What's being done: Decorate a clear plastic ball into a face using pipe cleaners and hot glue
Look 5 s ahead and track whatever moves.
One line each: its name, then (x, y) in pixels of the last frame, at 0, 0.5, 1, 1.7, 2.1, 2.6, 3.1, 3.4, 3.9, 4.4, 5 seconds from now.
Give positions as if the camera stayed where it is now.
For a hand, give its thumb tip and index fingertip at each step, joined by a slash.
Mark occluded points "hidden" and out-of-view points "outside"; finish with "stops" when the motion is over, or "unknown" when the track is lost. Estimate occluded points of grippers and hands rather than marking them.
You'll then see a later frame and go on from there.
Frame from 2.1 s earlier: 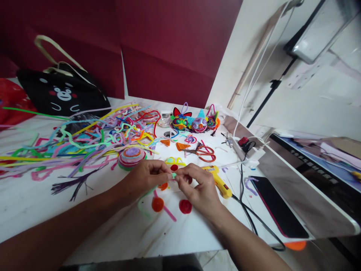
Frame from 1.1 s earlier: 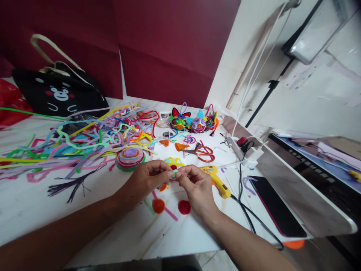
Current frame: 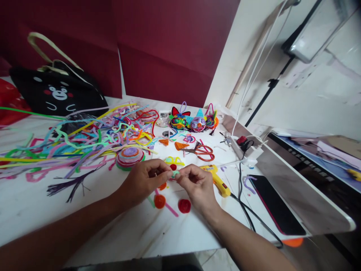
right hand: (177, 175)/(178, 180) (175, 173)/(176, 177) (176, 180)/(172, 182) (175, 173)/(177, 174) (173, 177)/(174, 172) (176, 181)/(175, 186) (176, 174)/(177, 178) (173, 174)/(173, 175) (174, 175)/(175, 176) (176, 176)/(175, 179) (174, 174)/(175, 171)

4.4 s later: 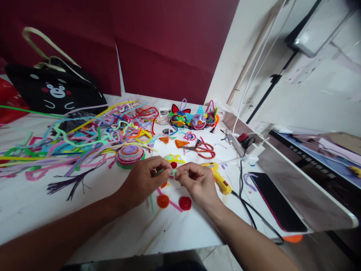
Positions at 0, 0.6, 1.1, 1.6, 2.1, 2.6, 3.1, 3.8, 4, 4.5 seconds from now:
right hand: (176, 174)/(176, 177) (174, 172)/(175, 169) (174, 178)/(173, 178) (174, 173)/(176, 175) (175, 171)/(174, 171) (175, 180)/(175, 179) (175, 174)/(176, 175) stops

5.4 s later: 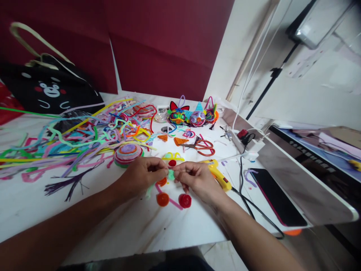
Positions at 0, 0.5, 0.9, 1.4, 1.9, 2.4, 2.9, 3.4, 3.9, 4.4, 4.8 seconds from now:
mint green pipe cleaner coil: (171, 175) (170, 178) (171, 175) (173, 172) (173, 172) (174, 172) (177, 184) (171, 164) (168, 157) stops
left hand: (169, 172)/(166, 177) (169, 177)/(166, 183) (169, 172)/(166, 179) (171, 170)/(168, 176) (171, 171)/(167, 178) (171, 172)/(168, 181) (169, 176)/(168, 186) (166, 159)/(164, 165) (163, 155)/(161, 162) (162, 155)/(161, 159) (164, 158)/(163, 160)
right hand: (174, 176)/(173, 175) (173, 180)/(172, 179) (173, 178)/(174, 178) (172, 176)/(170, 169) (173, 176)/(169, 172) (175, 175)/(168, 171) (176, 179)/(169, 179) (188, 163)/(185, 160) (220, 182)/(215, 174) (216, 178)/(216, 175) (220, 179)/(220, 178)

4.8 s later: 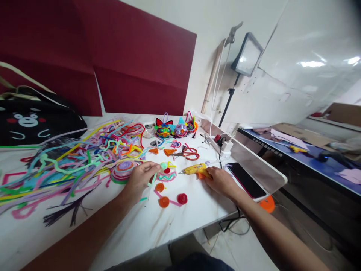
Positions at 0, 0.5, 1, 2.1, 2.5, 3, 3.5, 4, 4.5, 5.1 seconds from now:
mint green pipe cleaner coil: (164, 166) (165, 168) (163, 166) (167, 168) (167, 168) (160, 163) (167, 153) hidden hidden (167, 156)
red-handled scissors: (186, 154) (186, 154) (195, 151) (180, 184) (179, 184) (170, 178) (178, 156) (191, 156) (192, 156) (194, 157)
short mint green pipe cleaner offcut: hidden hidden hidden hidden hidden hidden (141, 171) (141, 187) (144, 191) hidden
left hand: (161, 167)/(159, 170) (163, 167)/(162, 171) (162, 167)/(161, 169) (166, 169)/(163, 173) (164, 170)/(162, 174) (157, 165)/(156, 168) (146, 160)/(146, 161) (143, 166)/(146, 167) (145, 165)/(146, 163) (159, 165)/(158, 165)
right hand: (206, 177)/(206, 176) (195, 156)/(190, 154) (201, 154)/(197, 145) (173, 192)/(180, 190) (172, 188)/(177, 188) (164, 179)/(171, 182) (175, 160)/(177, 158) (197, 159)/(191, 157) (173, 156)/(173, 156) (166, 156)/(169, 159)

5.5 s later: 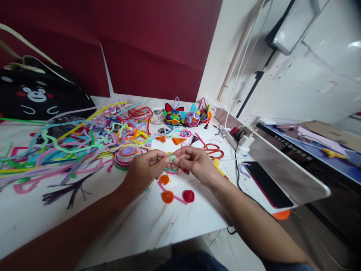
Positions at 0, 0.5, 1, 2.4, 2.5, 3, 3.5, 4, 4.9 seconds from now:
left hand: (170, 160)/(169, 161) (171, 158)/(169, 165) (173, 160)/(170, 166) (179, 166)/(173, 168) (176, 164)/(169, 164) (171, 162)/(169, 165) (171, 160)/(169, 163) (172, 162)/(169, 165) (172, 161)/(170, 160)

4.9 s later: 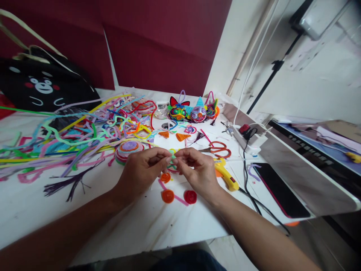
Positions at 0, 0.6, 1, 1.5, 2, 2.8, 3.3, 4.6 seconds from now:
left hand: (173, 159)/(171, 158) (173, 160)/(172, 159) (177, 164)/(174, 162) (177, 163)/(174, 165) (174, 160)/(171, 162) (173, 163)/(171, 167) (173, 159)/(171, 162) (175, 161)/(177, 154)
right hand: (173, 161)/(174, 159) (180, 161)/(174, 163) (180, 164)/(176, 163) (181, 164)/(176, 167) (181, 162)/(174, 164) (180, 167)/(180, 172) (175, 160)/(177, 161) (178, 158)/(180, 161)

